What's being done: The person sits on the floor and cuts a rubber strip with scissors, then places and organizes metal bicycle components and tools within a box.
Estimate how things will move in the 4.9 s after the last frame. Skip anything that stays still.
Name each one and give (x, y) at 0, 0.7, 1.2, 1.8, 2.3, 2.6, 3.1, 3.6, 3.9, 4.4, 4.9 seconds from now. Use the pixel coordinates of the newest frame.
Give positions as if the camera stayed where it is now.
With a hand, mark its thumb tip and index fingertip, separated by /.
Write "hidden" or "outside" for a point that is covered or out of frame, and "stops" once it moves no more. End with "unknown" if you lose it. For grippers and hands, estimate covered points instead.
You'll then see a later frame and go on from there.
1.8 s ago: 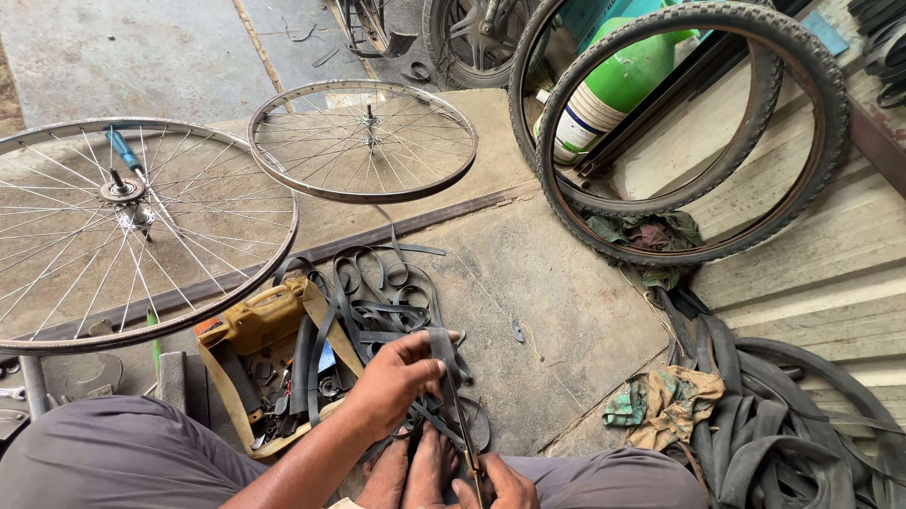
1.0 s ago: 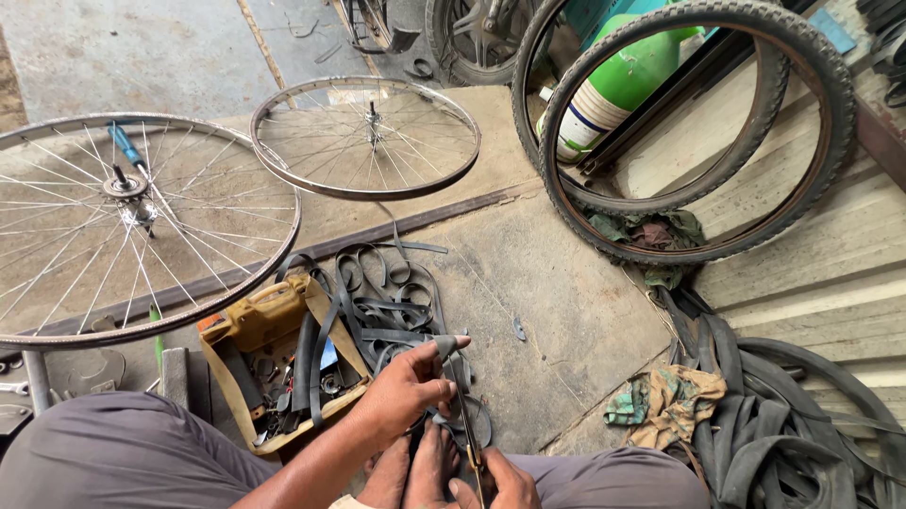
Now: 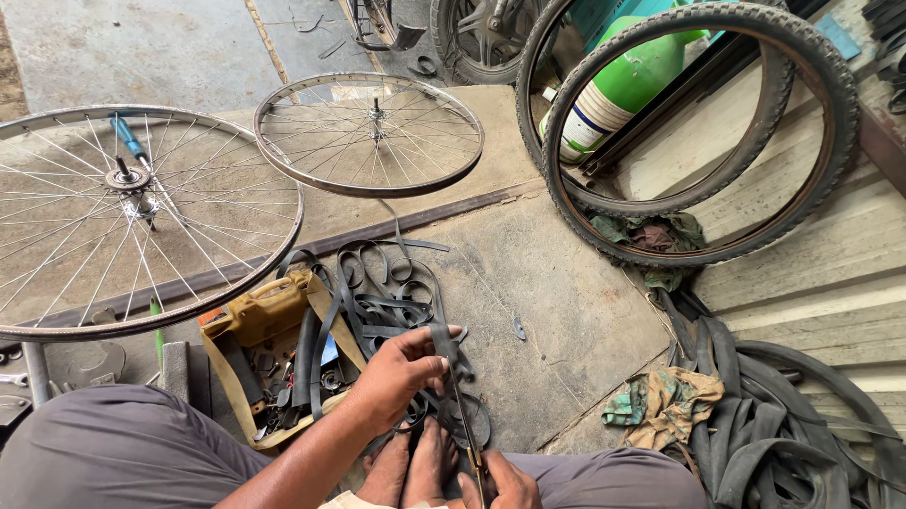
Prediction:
left hand: (446, 366)/(462, 333) (443, 364)/(457, 331) (451, 381)/(464, 337) (450, 382)/(463, 335) (451, 389)/(468, 342) (443, 372)/(460, 338) (447, 389)/(465, 342) (449, 391)/(464, 341) (444, 372)/(458, 337) (447, 387)/(462, 339) (451, 389)/(465, 338)

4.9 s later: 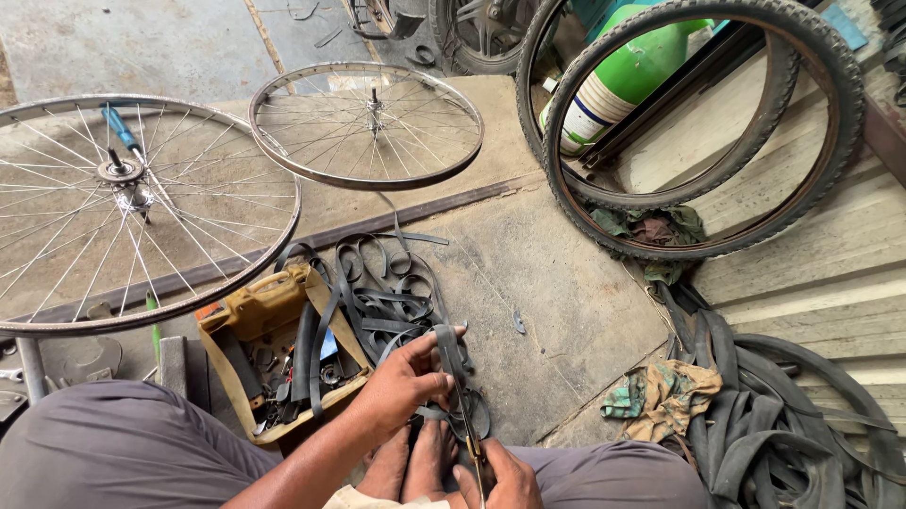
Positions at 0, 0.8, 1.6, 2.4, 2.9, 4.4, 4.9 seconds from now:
brass-handled scissors: (471, 440) (470, 443) (472, 442) (456, 415) (455, 427) (462, 433) (464, 437)
long dark rubber strip: (449, 348) (443, 346) (443, 344) (430, 316) (433, 329) (441, 337) (442, 337)
left hand: (450, 384)/(463, 333) (443, 376)/(457, 330) (445, 370)/(457, 330) (433, 341)/(439, 296) (439, 364)/(447, 309) (443, 372)/(452, 318) (441, 371)/(452, 319)
right hand: (461, 473)/(470, 446) (463, 471)/(469, 442) (456, 472)/(469, 445) (437, 443)/(452, 416) (437, 458)/(450, 428) (448, 460)/(457, 433) (448, 466)/(457, 439)

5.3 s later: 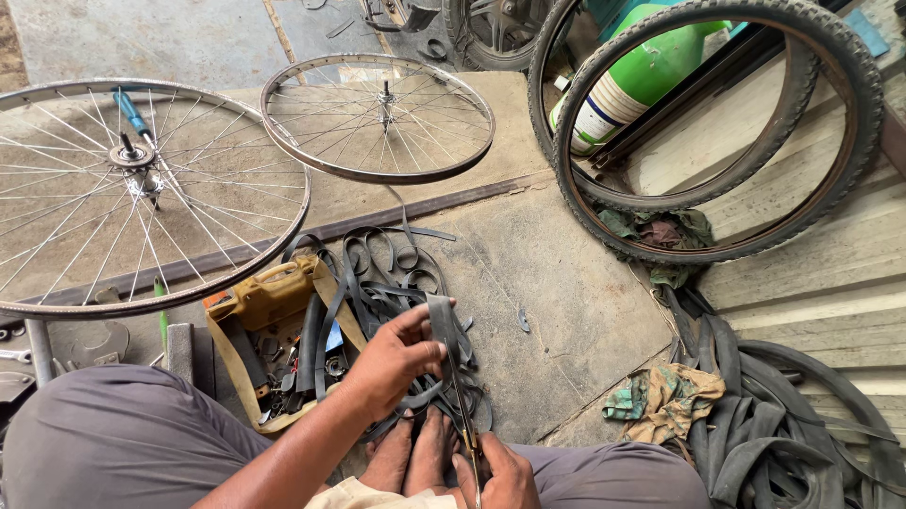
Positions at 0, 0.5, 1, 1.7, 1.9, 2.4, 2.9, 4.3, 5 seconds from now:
left hand: (443, 352)/(451, 305) (449, 370)/(461, 316) (448, 374)/(462, 319) (449, 370)/(463, 318) (438, 353)/(452, 312) (441, 365)/(454, 321) (444, 374)/(458, 322) (437, 357)/(450, 322) (441, 371)/(456, 324)

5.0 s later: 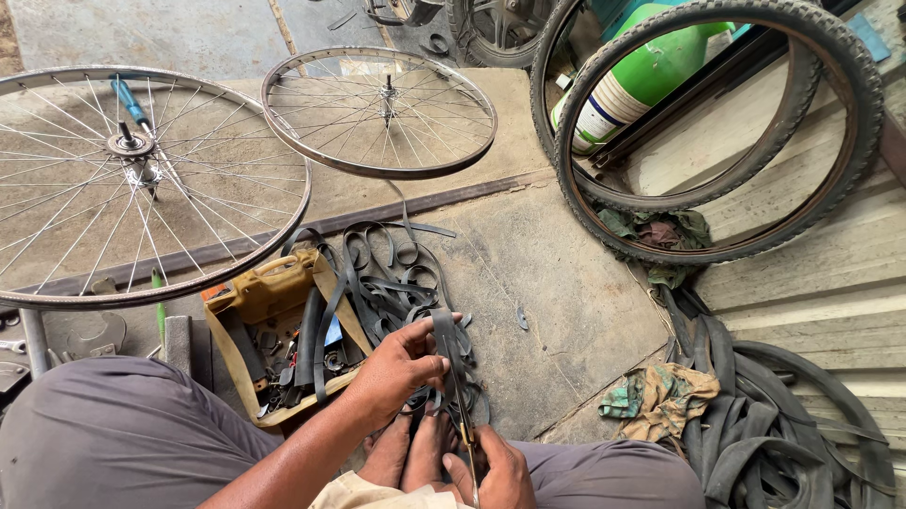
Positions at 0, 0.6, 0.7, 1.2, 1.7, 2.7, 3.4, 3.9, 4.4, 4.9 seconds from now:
left hand: (444, 367)/(459, 321) (449, 371)/(465, 326) (450, 374)/(466, 326) (445, 364)/(463, 328) (438, 353)/(455, 322) (450, 370)/(464, 338) (450, 368)/(454, 344) (449, 358)/(442, 363) (448, 350)/(442, 357) (453, 369)/(447, 375)

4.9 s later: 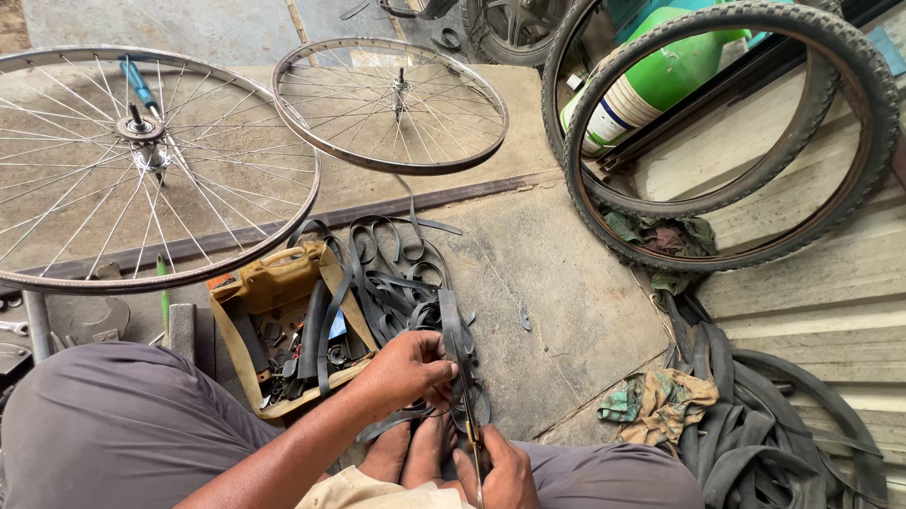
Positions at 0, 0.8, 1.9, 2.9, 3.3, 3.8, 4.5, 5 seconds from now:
brass-handled scissors: (471, 430) (471, 430) (471, 430) (469, 433) (467, 432) (491, 400) (559, 366) (565, 366)
long dark rubber strip: (454, 339) (453, 343) (454, 355) (451, 365) (447, 367) (435, 365) (413, 376) (413, 372)
left hand: (456, 367)/(450, 372) (452, 360)/(444, 369) (454, 363)/(452, 369) (448, 360)/(443, 368) (443, 357)/(448, 360) (433, 343)/(434, 348) (363, 369)/(364, 376) (372, 377)/(371, 383)
right hand: (458, 453)/(467, 435) (459, 455)/(466, 436) (456, 456)/(468, 431) (458, 457)/(468, 442) (455, 458)/(466, 444) (466, 428)/(483, 421) (566, 381)/(572, 372) (436, 364)/(436, 360)

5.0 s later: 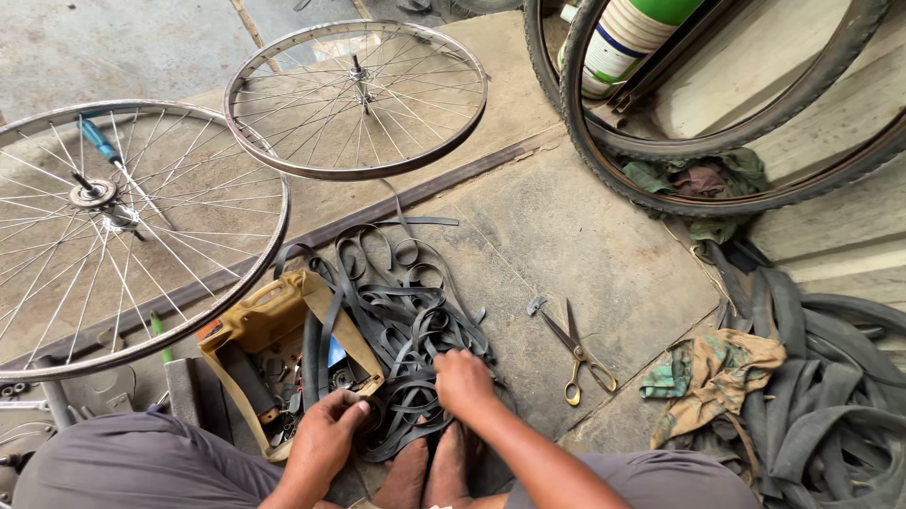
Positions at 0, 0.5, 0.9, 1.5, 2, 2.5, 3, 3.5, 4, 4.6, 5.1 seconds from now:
long dark rubber strip: (413, 389) (404, 380) (405, 388) (399, 380) (311, 302) (412, 257) (412, 344) (520, 323) (619, 194) (552, 269) (533, 268)
left hand: (365, 404)/(365, 411) (392, 381)/(397, 379) (391, 374)/(393, 360) (403, 379)/(401, 371) (375, 397)/(389, 397) (432, 405)/(456, 400) (444, 410)/(465, 404) (389, 380)/(403, 372) (453, 210)/(460, 193) (408, 436)/(410, 430) (399, 447)/(401, 432)
right hand: (440, 374)/(441, 370) (398, 403)/(406, 393) (411, 402)/(416, 393) (393, 424)/(406, 387) (528, 343)/(542, 354) (854, 117)/(871, 134) (684, 222)/(682, 216) outside outside (487, 304)/(496, 303) (402, 388)/(432, 333)

